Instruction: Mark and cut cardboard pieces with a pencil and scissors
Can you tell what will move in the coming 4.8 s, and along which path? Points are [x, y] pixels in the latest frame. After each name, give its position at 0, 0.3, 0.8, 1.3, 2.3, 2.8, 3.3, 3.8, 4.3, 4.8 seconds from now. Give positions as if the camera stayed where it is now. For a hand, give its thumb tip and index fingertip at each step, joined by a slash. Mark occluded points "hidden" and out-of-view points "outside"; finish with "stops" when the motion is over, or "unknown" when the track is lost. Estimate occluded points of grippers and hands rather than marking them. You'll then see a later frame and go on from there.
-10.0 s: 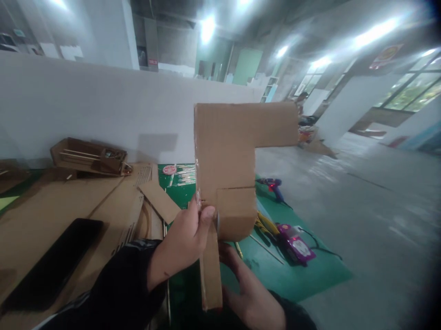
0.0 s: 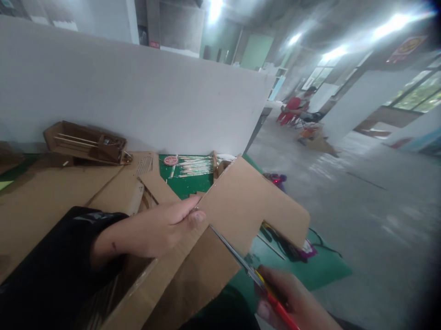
red and yellow handled scissors: [256, 277] [256, 277] [259, 275] [253, 250] [245, 216] stops
large notched cardboard sheet: [224, 213] [224, 212] [218, 201] [170, 192] [164, 175] stops
creased rectangular cardboard strip: hidden hidden [192, 270] [192, 270] [172, 200] [170, 197] [212, 172] [189, 189] [209, 190] [216, 200]
rectangular cardboard strip: [158, 189] [158, 189] [158, 189] [144, 195] [122, 203] [136, 195] [150, 198] [183, 191] [199, 197] [209, 207]
left hand: [206, 214]/[212, 197] [207, 214]/[212, 204] [199, 203]/[201, 205] [168, 196]/[163, 177] [125, 196]/[142, 189] [136, 195]/[150, 191] [149, 203]/[159, 196] [181, 214]/[176, 195] [195, 237]/[189, 208] [200, 245]/[208, 215]
right hand: [253, 304]/[256, 299] [251, 302]/[257, 303] [246, 284]/[261, 295] unknown

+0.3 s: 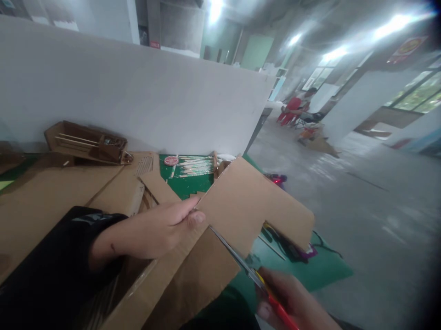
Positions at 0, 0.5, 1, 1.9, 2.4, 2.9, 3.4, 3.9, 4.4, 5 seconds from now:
red and yellow handled scissors: [256, 278] [259, 275] [253, 250] [245, 216] stops
large notched cardboard sheet: [224, 213] [218, 201] [170, 192] [164, 175] stops
creased rectangular cardboard strip: hidden [192, 271] [192, 271] [172, 201] [170, 197] [212, 172] [189, 189] [209, 190] [216, 200] [227, 207]
rectangular cardboard strip: [159, 189] [159, 189] [145, 194] [122, 203] [136, 195] [150, 198] [183, 192] [199, 197] [209, 207] [218, 215]
left hand: [207, 214]/[212, 205] [199, 203]/[201, 205] [168, 196]/[163, 177] [125, 196]/[142, 189] [136, 195]/[150, 191] [149, 203]/[159, 196] [181, 215]/[176, 195] [195, 237]/[189, 208] [199, 246]/[208, 215] [205, 246]/[213, 221]
right hand: [251, 302]/[256, 304] [246, 285]/[261, 295] unknown

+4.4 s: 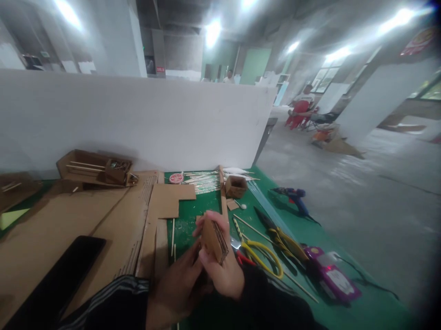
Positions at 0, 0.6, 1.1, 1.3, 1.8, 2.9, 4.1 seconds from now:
creased rectangular cardboard strip: [216, 240] [230, 249] [230, 247] [233, 251] [231, 247] [182, 229] [179, 233]
rectangular cardboard strip: [212, 241] [223, 250] [225, 248] [229, 251] [228, 248] [184, 228] [184, 231]
left hand: [207, 282]/[214, 245] [213, 283]/[220, 250] [211, 284]/[217, 248] [213, 289]/[199, 237] [206, 266]/[209, 248] [150, 242]/[160, 236] unknown
right hand: [200, 247]/[208, 214] [216, 250]/[219, 221] [217, 250]/[219, 221] [232, 249]/[234, 213] [235, 236]/[235, 197] [227, 229]/[222, 225] [217, 230]/[215, 228]

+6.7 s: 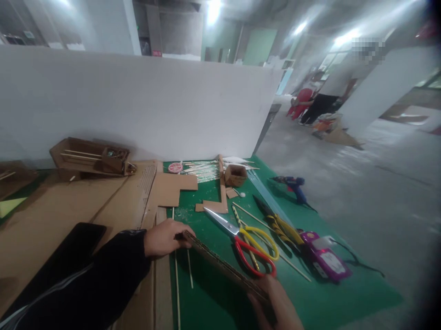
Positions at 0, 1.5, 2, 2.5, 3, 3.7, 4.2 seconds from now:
creased rectangular cardboard strip: [222, 271] [239, 271] [229, 257] [227, 258] stops
rectangular cardboard strip: [223, 267] [239, 268] [229, 254] [227, 253] [227, 258] stops
left hand: [193, 245]/[196, 240] outside outside [189, 238]/[187, 234] [193, 240]/[194, 235] [192, 239]/[199, 234] [193, 240]/[197, 237]
right hand: [252, 293]/[249, 281] [231, 216]/[226, 210] [223, 214]/[217, 208] [270, 276]/[270, 280] [263, 292]/[264, 292] [259, 289]/[260, 292] [258, 290]/[261, 294]

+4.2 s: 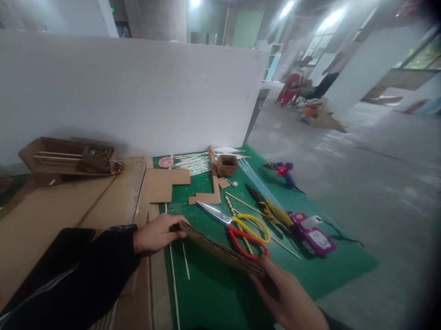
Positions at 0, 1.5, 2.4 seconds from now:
left hand: [187, 233]/[191, 230] [198, 239]/[197, 227] [199, 239]/[195, 232]
right hand: [251, 274]/[254, 277] [250, 274]/[251, 275] [250, 235]/[248, 222]

